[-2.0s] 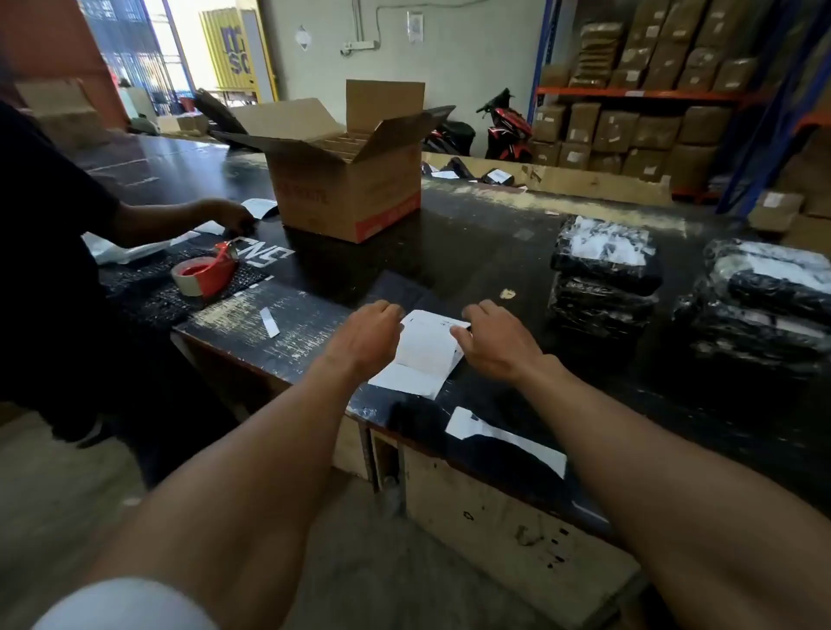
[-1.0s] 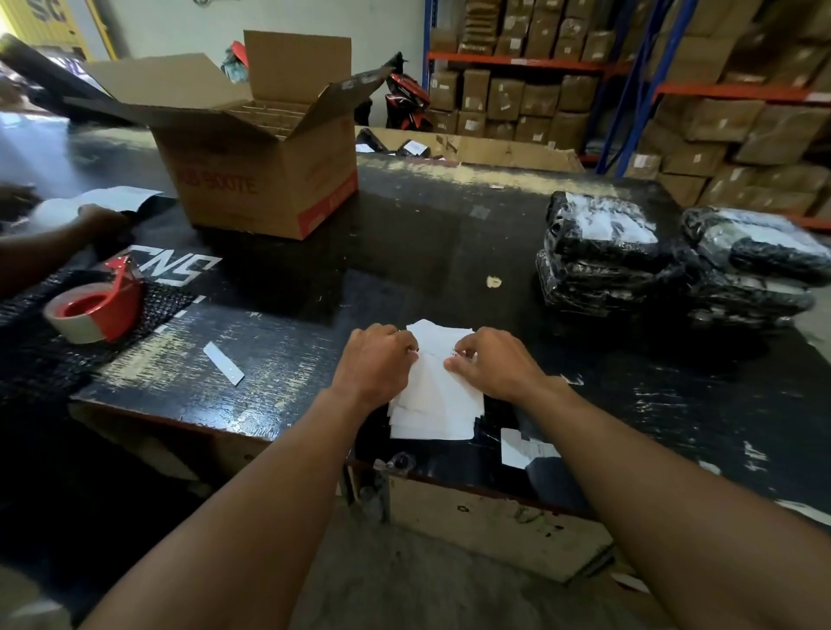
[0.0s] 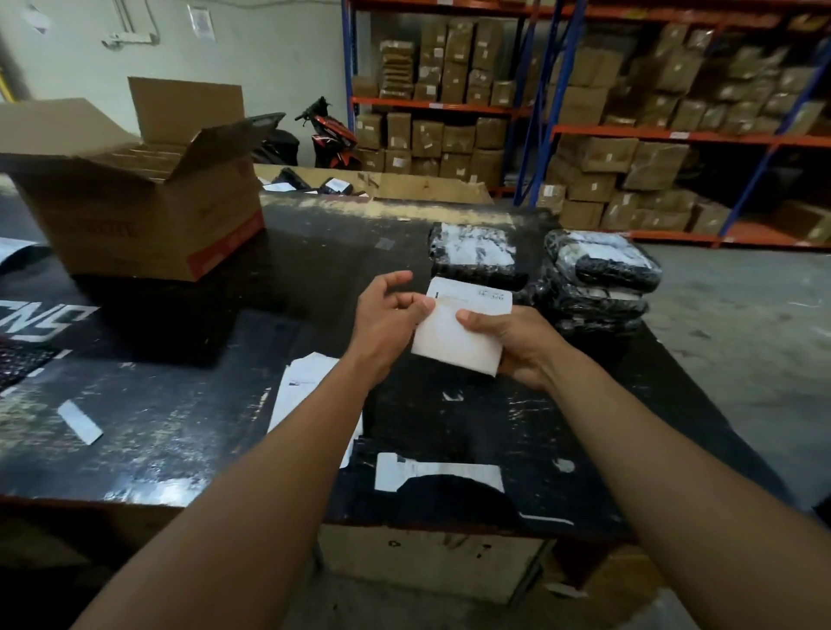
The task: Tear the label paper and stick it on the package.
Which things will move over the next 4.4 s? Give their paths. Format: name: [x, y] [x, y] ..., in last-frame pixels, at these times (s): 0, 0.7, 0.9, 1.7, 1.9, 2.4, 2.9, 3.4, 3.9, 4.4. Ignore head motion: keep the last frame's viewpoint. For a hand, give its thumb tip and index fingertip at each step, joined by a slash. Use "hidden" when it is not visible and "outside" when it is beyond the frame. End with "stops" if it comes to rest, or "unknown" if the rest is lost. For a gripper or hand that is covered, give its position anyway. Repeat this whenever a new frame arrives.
white shipping label: [460, 326] [557, 301] [557, 302] [557, 314] [561, 316] [534, 339] [534, 337] [531, 341] [504, 314] [512, 312]
label backing paper: hidden hidden hidden hidden hidden [535, 345] [539, 341] [534, 343] [478, 305] [488, 296]
left hand: [427, 301]/[408, 276] [507, 331]/[512, 331] [507, 330]/[515, 328] [519, 325]/[526, 327] [523, 306]/[532, 308] [520, 296]/[531, 300] [518, 299]/[527, 305] [519, 304]/[525, 311] [493, 315]/[494, 311] [492, 303]/[488, 310]
right hand: [455, 321]/[459, 313] [550, 296]/[550, 293] [550, 296]/[550, 294] [549, 305]/[552, 302] [538, 313]/[544, 317] [533, 299]/[533, 291] [532, 285]/[526, 292] [531, 294]/[528, 302] [532, 290]/[520, 296] [544, 305]/[531, 304]

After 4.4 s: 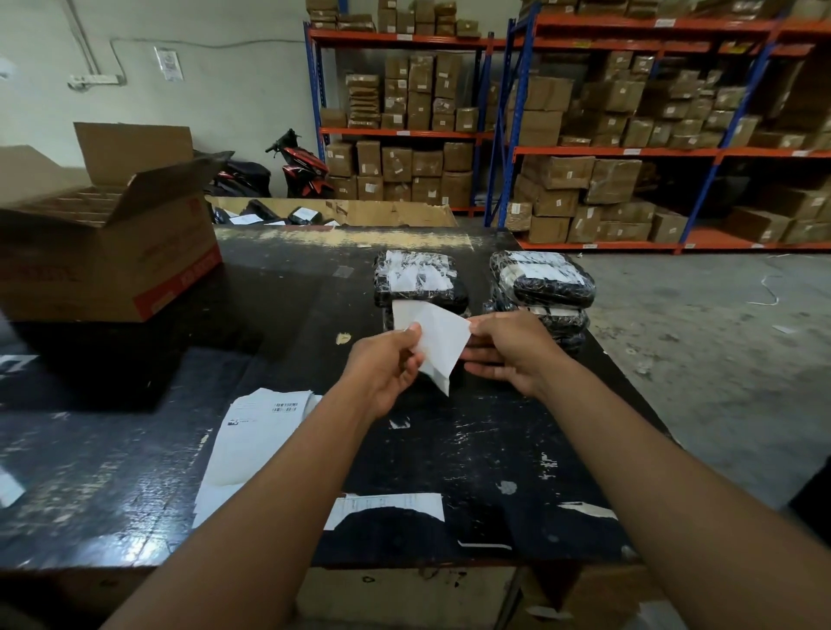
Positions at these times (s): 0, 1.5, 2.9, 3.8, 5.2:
white shipping label: [444, 338] [348, 307] [313, 261] [532, 254] [541, 263]
label backing paper: [413, 325] [245, 353] hidden [277, 351] [277, 351]
left hand: [423, 330]/[422, 337] [219, 363]/[220, 360] [311, 272]/[307, 269] [515, 249]/[516, 234] [519, 259]/[481, 251]
right hand: [475, 329]/[461, 328] [370, 291]/[364, 284] [313, 301]/[315, 302] [566, 246]/[563, 252] [562, 256]/[582, 243]

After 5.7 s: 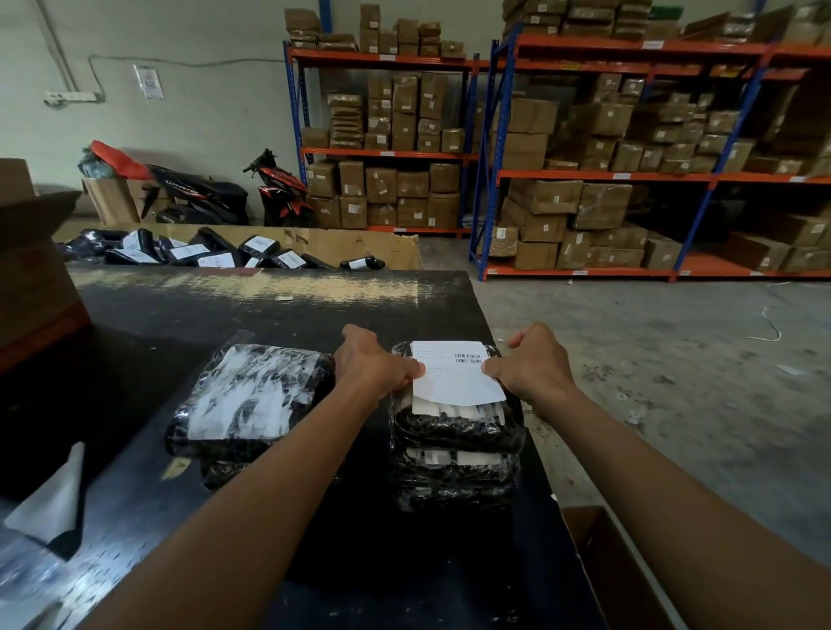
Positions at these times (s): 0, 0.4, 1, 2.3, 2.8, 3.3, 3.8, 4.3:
left hand: [423, 367]/[372, 340] [427, 366]/[388, 353] [425, 362]/[423, 352] [422, 379]/[430, 353] [421, 380]/[428, 353] [419, 385]/[425, 358] stops
right hand: [490, 363]/[509, 345] [489, 367]/[499, 364] [484, 371]/[501, 378] [480, 328]/[495, 359] [460, 352]/[455, 333] [483, 378]/[465, 363] [451, 439]/[444, 385] [477, 456]/[469, 409]

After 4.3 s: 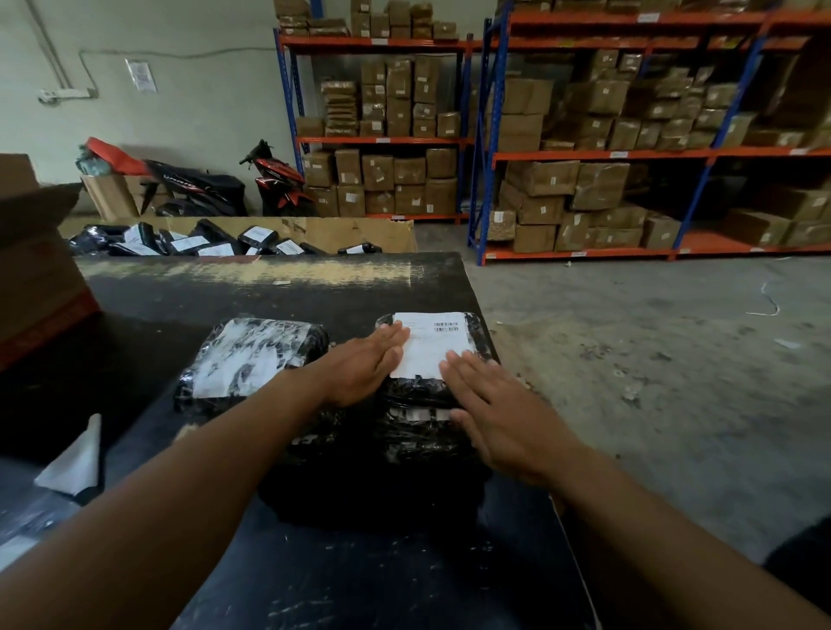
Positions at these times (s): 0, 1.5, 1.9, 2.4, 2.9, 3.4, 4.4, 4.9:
left hand: [401, 350]/[407, 326] [392, 384]/[405, 355] [384, 364]/[399, 340] [389, 342]/[396, 341] [375, 305]/[352, 333] [389, 298]/[370, 327] [404, 332]/[368, 323] [401, 336]/[375, 320]
right hand: [451, 404]/[448, 367] [455, 357]/[444, 333] [453, 357]/[443, 335] [456, 359]/[444, 335] [454, 358]/[443, 333] [457, 357]/[445, 334] [439, 333]/[457, 341] [451, 340]/[458, 331]

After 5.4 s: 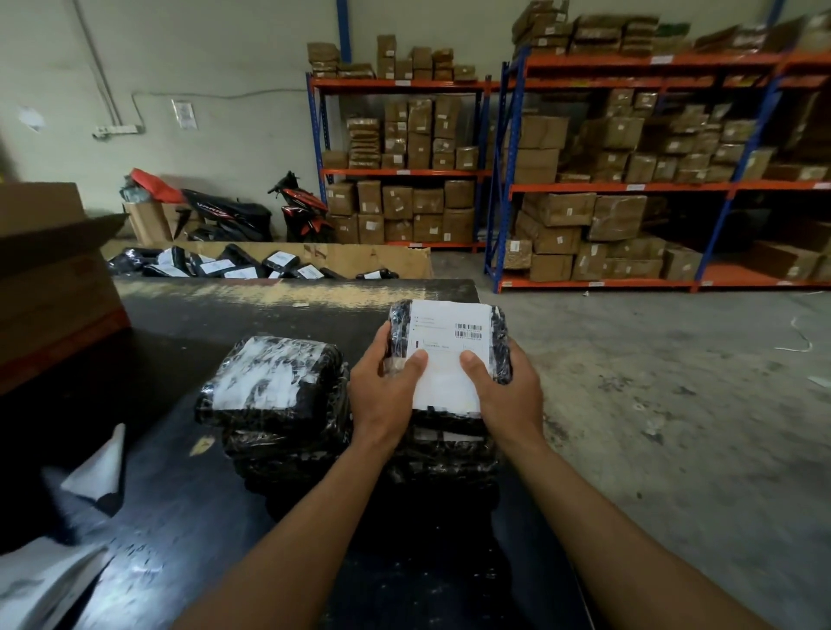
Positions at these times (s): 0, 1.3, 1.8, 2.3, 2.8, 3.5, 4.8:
white shipping label: [449, 355] outside outside outside stops
black plastic-wrapped package: [448, 365] outside outside outside stops
white shipping label: hidden hidden hidden outside outside outside [193, 545]
left hand: [421, 357]/[386, 323] outside/[378, 627] outside outside/[189, 626] outside outside [199, 525]/[212, 524]
right hand: [467, 354]/[481, 339] outside outside outside/[381, 579] outside/[12, 599] outside [255, 501]/[275, 496]

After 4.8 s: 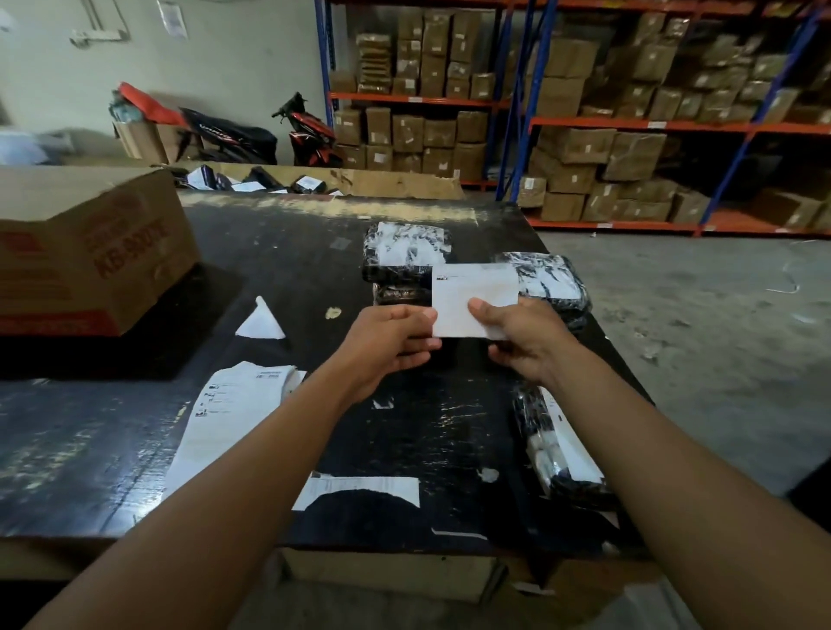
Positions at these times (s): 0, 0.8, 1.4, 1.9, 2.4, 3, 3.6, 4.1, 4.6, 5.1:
white shipping label: [474, 300] [488, 296] [472, 325] [462, 340] [450, 348] [449, 320] [458, 329] [487, 338] [522, 340] [411, 322]
label backing paper: hidden hidden hidden [451, 350] [416, 344] [405, 302] [414, 309] [409, 341] [341, 342] [323, 329]
left hand: [433, 315]/[437, 317] [444, 328]/[449, 331] [446, 311]/[457, 316] [449, 306]/[461, 315] [453, 307]/[464, 320] [427, 322]/[434, 322] [434, 322]/[440, 329] [371, 339]/[376, 333] [313, 360]/[311, 362] [310, 317]/[306, 322]
right hand: [465, 304]/[475, 304] [475, 297]/[484, 298] [456, 315]/[466, 317] [458, 309]/[448, 301] [453, 304]/[449, 309] [475, 309]/[461, 311] [491, 326]/[470, 319] [529, 328]/[509, 323] [569, 325]/[550, 318] [434, 298]/[421, 293]

